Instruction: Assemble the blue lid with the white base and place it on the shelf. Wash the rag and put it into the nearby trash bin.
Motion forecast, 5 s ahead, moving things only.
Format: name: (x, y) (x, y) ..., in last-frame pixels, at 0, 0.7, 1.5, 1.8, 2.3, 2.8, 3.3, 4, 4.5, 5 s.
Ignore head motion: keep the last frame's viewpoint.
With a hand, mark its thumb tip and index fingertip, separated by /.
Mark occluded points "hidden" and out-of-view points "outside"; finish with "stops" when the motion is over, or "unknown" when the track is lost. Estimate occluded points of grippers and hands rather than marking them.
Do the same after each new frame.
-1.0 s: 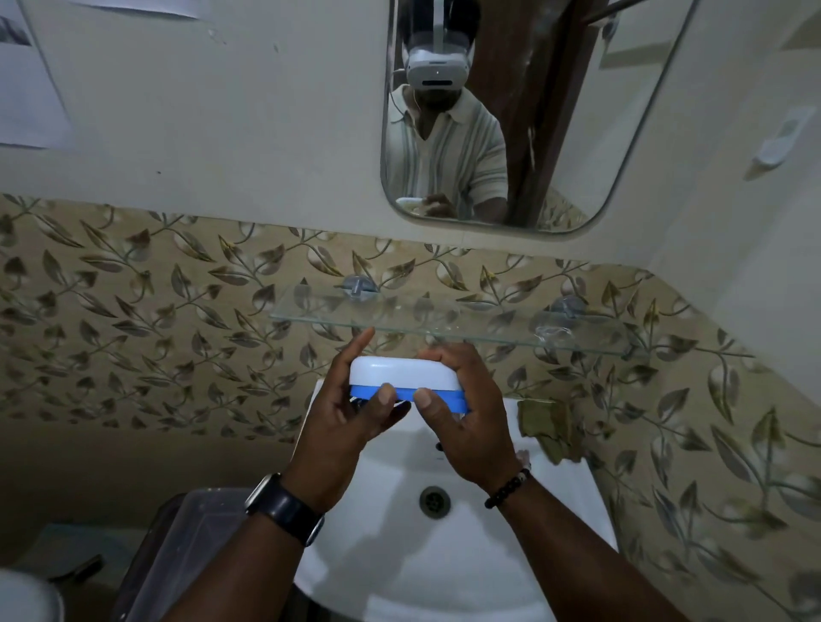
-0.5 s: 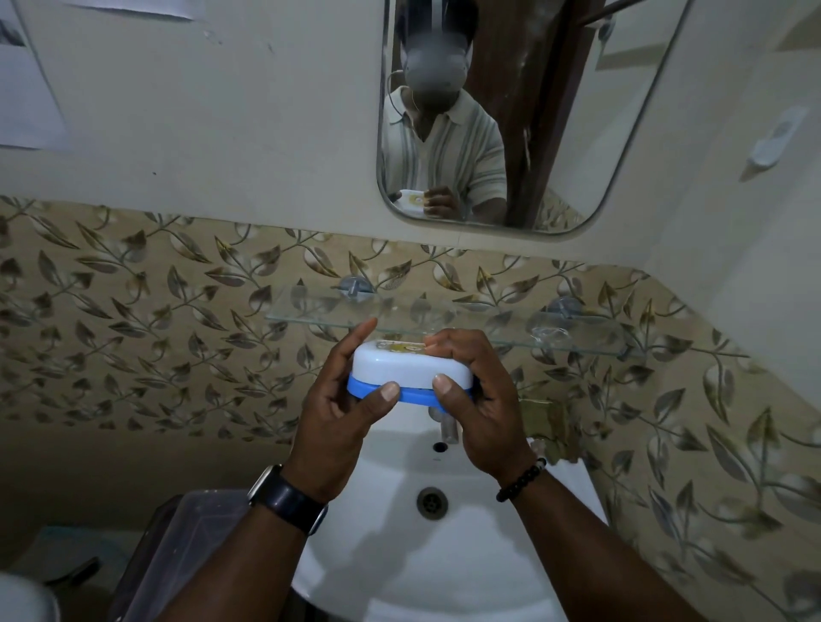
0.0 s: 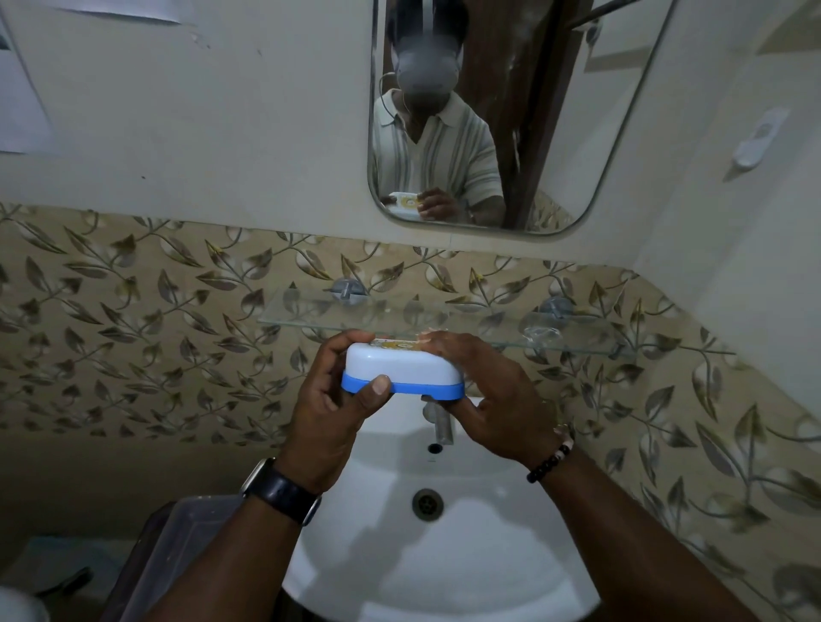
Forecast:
white and blue soap case: (403, 369) (426, 366) (447, 324) (460, 302) (462, 312) stops
olive green rag: (552, 417) (552, 417) (552, 417) (552, 417) (552, 417) (552, 417) (552, 417) (542, 415) (551, 428) (380, 371)
left hand: (383, 380)/(369, 340) (399, 375)/(399, 338) (433, 358)/(430, 302) (453, 319)/(441, 280) (453, 323)/(443, 286) (499, 411)/(497, 361) (529, 449)/(535, 405) (523, 452)/(530, 431) (533, 426)/(533, 428) (354, 366)/(357, 355)
right hand: (430, 385)/(428, 340) (462, 381)/(450, 333) (460, 347)/(470, 301) (472, 323)/(478, 280) (476, 326)/(482, 286) (507, 400)/(532, 352) (527, 445)/(547, 400) (541, 449)/(537, 447) (560, 433)/(564, 415) (409, 384)/(404, 348)

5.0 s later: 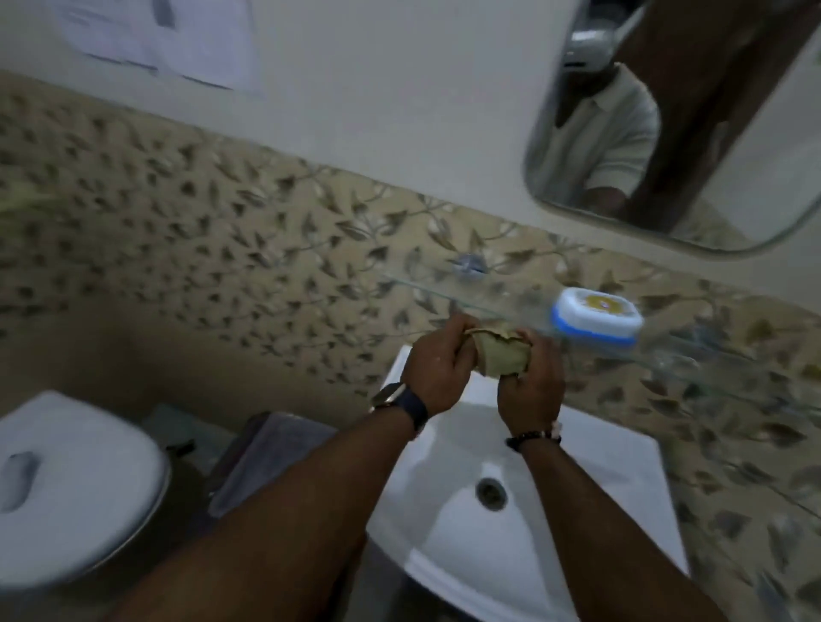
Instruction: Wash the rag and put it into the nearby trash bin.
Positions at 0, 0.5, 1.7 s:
olive green rag: (498, 351) (259, 331) (275, 438)
left hand: (469, 340)/(473, 330) (218, 329)/(224, 327) (278, 474)/(272, 455)
right hand: (515, 373)/(517, 335) (294, 330)/(276, 307) (274, 471)/(268, 455)

